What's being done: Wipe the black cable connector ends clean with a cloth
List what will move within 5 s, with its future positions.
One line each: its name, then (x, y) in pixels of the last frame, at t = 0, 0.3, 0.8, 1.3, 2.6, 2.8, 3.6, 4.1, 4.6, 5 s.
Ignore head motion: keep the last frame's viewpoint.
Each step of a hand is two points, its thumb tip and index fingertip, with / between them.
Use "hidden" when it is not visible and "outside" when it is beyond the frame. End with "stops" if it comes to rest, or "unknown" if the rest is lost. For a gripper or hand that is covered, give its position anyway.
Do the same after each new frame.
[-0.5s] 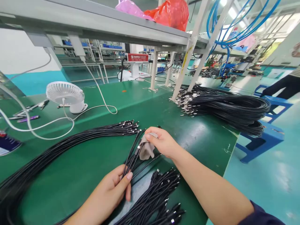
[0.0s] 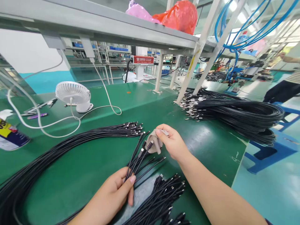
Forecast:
grey wiping cloth: (154, 141) (153, 150) (153, 148) (155, 138) (150, 156) (151, 155) (146, 165) (148, 158) (147, 152) (150, 150)
bunch of black cables: (133, 167) (133, 165) (131, 164) (128, 162) (124, 165) (126, 165) (127, 165) (124, 165) (123, 164) (127, 164)
left hand: (140, 172)/(135, 185) (139, 173)/(133, 186) (137, 172)/(133, 186) (134, 167)/(129, 179) (133, 167)/(124, 174) (135, 170)/(126, 177) (139, 175)/(130, 181) (133, 169)/(125, 176) (131, 166)/(124, 175) (135, 167)/(131, 170)
right hand: (155, 129)/(155, 134) (147, 139)/(151, 145) (151, 135)/(153, 143) (155, 130)/(154, 136) (144, 158)/(145, 155) (146, 158)/(147, 156) (146, 169)/(148, 169) (150, 152)/(148, 153) (145, 147)/(152, 148) (149, 141)/(154, 146)

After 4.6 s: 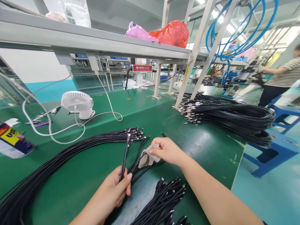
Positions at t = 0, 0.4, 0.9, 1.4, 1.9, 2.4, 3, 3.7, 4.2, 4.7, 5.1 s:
grey wiping cloth: (149, 157) (151, 154) (151, 151) (151, 151) (164, 136) (165, 133) (162, 136) (162, 136) (161, 138) stops
bunch of black cables: (127, 169) (130, 168) (132, 169) (132, 168) (140, 181) (154, 202) hidden hidden hidden hidden hidden
left hand: (134, 171)/(127, 180) (137, 171)/(134, 175) (138, 172)/(134, 182) (137, 171)/(134, 182) (145, 190)/(143, 196) outside/(163, 202) (128, 178)/(126, 185) (123, 170)/(121, 181) (124, 177)/(121, 181) (125, 175)/(122, 180) (127, 175)/(129, 179)
right hand: (147, 152)/(153, 152) (150, 146)/(155, 150) (152, 143)/(154, 153) (152, 143)/(153, 152) (166, 132)/(162, 138) (166, 125)/(165, 131) (162, 127)/(162, 133) (162, 127)/(163, 133) (161, 128)/(162, 134) (161, 128)/(162, 135) (159, 130)/(160, 136)

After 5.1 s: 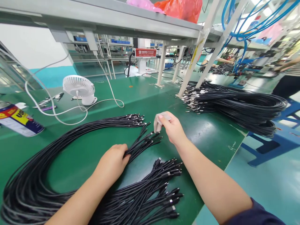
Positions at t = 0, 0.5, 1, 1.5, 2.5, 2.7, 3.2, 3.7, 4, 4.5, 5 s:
grey wiping cloth: (159, 121) (158, 120) (145, 143) (145, 139) (150, 128) (155, 158) (147, 135) (148, 119) (156, 122) (153, 132) (153, 137)
bunch of black cables: (131, 151) (125, 145) (120, 143) (131, 144) (124, 131) (115, 129) (132, 140) (136, 145) stops
left hand: (127, 155)/(129, 158) (125, 152)/(124, 155) (130, 148)/(123, 151) (132, 150)/(130, 150) (140, 143)/(139, 141) (126, 131)/(124, 141) (140, 142)/(138, 156) (147, 151)/(150, 158) (145, 151)/(151, 150) stops
right hand: (159, 115)/(160, 121) (161, 114)/(160, 117) (144, 145)/(146, 145) (144, 144)/(141, 144) (162, 130)/(154, 129) (151, 142)/(151, 146) (147, 128)/(144, 130) (156, 117)/(149, 118) (163, 112)/(158, 118) (157, 123)/(158, 125) (152, 123)/(151, 130)

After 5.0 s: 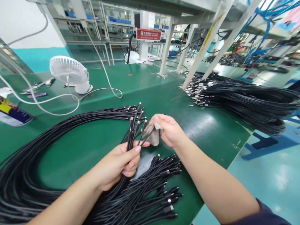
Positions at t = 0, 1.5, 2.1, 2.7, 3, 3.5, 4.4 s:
bunch of black cables: (132, 139) (132, 140) (129, 139) (128, 140) (124, 137) (124, 138) (127, 138)
single black cable: hidden (147, 136) (146, 136) (145, 136) (141, 131) (143, 134) (143, 135)
left hand: (145, 147)/(150, 147) (144, 144)/(144, 150) (143, 144)/(141, 152) (142, 144)/(138, 153) (136, 140)/(136, 148) (134, 141)/(137, 150) (139, 143)/(136, 153)
right hand: (152, 116)/(151, 124) (153, 119)/(153, 126) (153, 116)/(151, 127) (148, 127)/(152, 129) (151, 121)/(150, 124) stops

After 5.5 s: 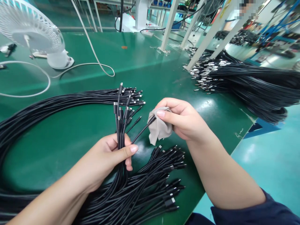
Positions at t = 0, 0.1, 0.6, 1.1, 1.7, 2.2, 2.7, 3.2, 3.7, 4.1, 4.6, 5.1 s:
grey wiping cloth: (159, 126) (160, 127) (171, 128) (173, 129) (160, 121) (162, 119) (167, 111) (167, 109) (176, 178) (157, 114) (153, 132) (154, 133)
bunch of black cables: (121, 134) (121, 134) (122, 140) (122, 138) (118, 135) (119, 134) (120, 134) (121, 135) (126, 136) (131, 137) (126, 135) (122, 134)
single black cable: (143, 129) (144, 130) (149, 135) (150, 135) (141, 131) (141, 129) (143, 127) (143, 130) (194, 174) (189, 175) stops
left hand: (142, 145)/(131, 150) (142, 146)/(131, 150) (142, 150)/(132, 154) (142, 150)/(132, 154) (137, 145)/(130, 152) (140, 145)/(134, 146) (141, 144)/(135, 150) (140, 147)/(135, 153) (146, 149)/(142, 152) (148, 148)/(147, 154) (143, 143)/(143, 147) (143, 144)/(138, 149)
right hand: (156, 113)/(157, 116) (156, 113)/(157, 117) (166, 122)/(164, 119) (167, 120)/(167, 119) (160, 112)/(154, 110) (162, 108)/(162, 118) (167, 99)/(164, 107) (168, 95)/(166, 104) (172, 177)/(171, 176) (161, 102)/(155, 105) (147, 131)/(145, 127) (145, 126)/(147, 128)

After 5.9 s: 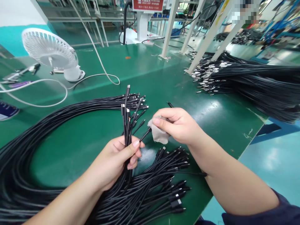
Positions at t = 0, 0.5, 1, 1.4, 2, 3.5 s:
bunch of black cables: (127, 134) (128, 135) (129, 137) stops
left hand: (146, 142)/(143, 148) (146, 142)/(143, 149) (144, 148)/(144, 157) (153, 156)/(147, 153) (148, 148)/(147, 156) (148, 146)/(146, 153)
right hand: (150, 123)/(155, 131) (153, 119)/(155, 127) (154, 133)/(148, 132) (152, 125)/(155, 134) (152, 124)/(153, 132) (153, 118)/(151, 125)

